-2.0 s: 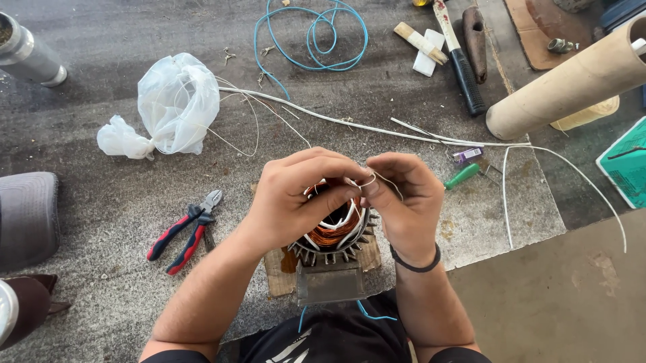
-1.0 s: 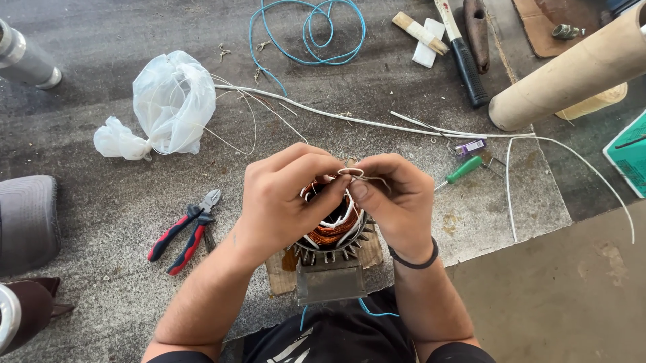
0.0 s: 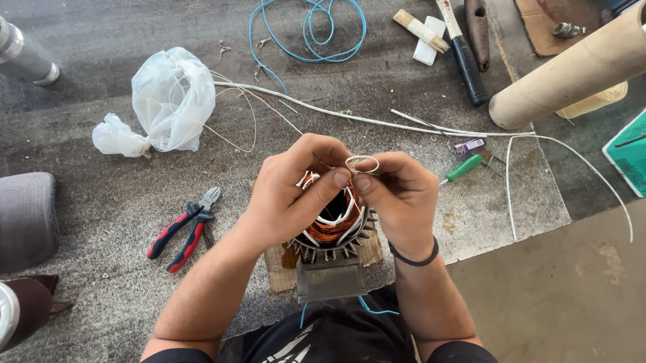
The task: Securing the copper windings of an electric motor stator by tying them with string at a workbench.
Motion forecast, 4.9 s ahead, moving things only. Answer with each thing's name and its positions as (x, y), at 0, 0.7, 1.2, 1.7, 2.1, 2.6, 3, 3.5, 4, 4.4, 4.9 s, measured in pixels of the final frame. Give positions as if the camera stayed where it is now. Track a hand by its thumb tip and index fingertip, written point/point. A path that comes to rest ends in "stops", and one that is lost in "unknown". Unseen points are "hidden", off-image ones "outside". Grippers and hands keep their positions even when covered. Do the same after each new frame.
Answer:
thin white tying string: (355, 167) (322, 194) (289, 157) (266, 161) (243, 167) (260, 166) (263, 168) (359, 185) (366, 178) (367, 177) (370, 173)
left hand: (344, 170)/(348, 158) (325, 161)/(320, 123) (213, 72)/(195, 30) outside (179, 49)/(191, 38) (249, 104)/(257, 106) (252, 108)/(256, 106) (359, 185)/(378, 175) (361, 178)/(366, 175) (359, 172)/(367, 167) (360, 176)/(372, 168)
right hand: (354, 176)/(359, 166) (393, 195)/(400, 185) (392, 195)/(394, 183) (384, 193)/(384, 185) (374, 190)/(376, 183) (378, 191)/(379, 183) (371, 194)/(373, 184) (375, 187)/(374, 172) (371, 186)/(374, 179) (366, 185)/(372, 178) (369, 180)/(380, 176)

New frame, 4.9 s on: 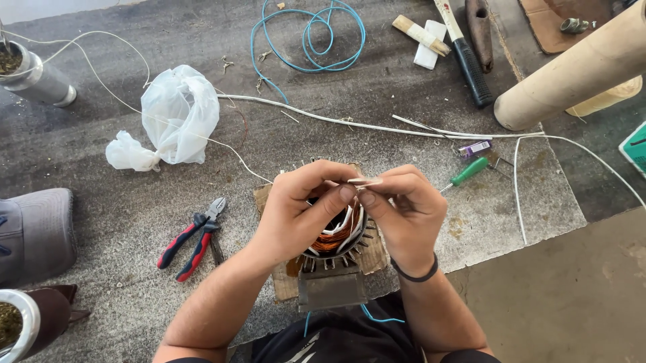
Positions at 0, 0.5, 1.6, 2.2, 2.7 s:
thin white tying string: (361, 184) (369, 183) (377, 185) (370, 187) (364, 180)
left hand: (350, 187)/(362, 179) (358, 178)/(371, 172) (364, 181)/(379, 167) (360, 206)/(363, 158) (357, 197)/(358, 156)
right hand: (362, 190)/(372, 185) (359, 192)/(372, 184) (354, 202)/(360, 179) (370, 189)/(367, 187) (389, 177)/(384, 168)

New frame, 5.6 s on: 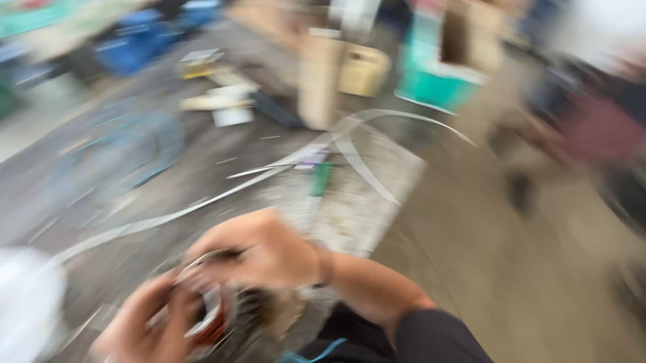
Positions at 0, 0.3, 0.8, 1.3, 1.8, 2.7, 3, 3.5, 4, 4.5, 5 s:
thin white tying string: (197, 262) (168, 265) (162, 280) (173, 279) (163, 283) (166, 282) (167, 285) (168, 280) (162, 284) (157, 288) (169, 292)
right hand: (198, 277)/(189, 265) (184, 282)/(170, 261) (168, 282)/(163, 280) (178, 273)/(173, 271) (182, 282)/(178, 273) (177, 286)/(181, 280) (178, 287)/(181, 281) (177, 282)/(180, 276) (173, 290)/(175, 284) (163, 295)/(164, 289) (180, 292)/(187, 285)

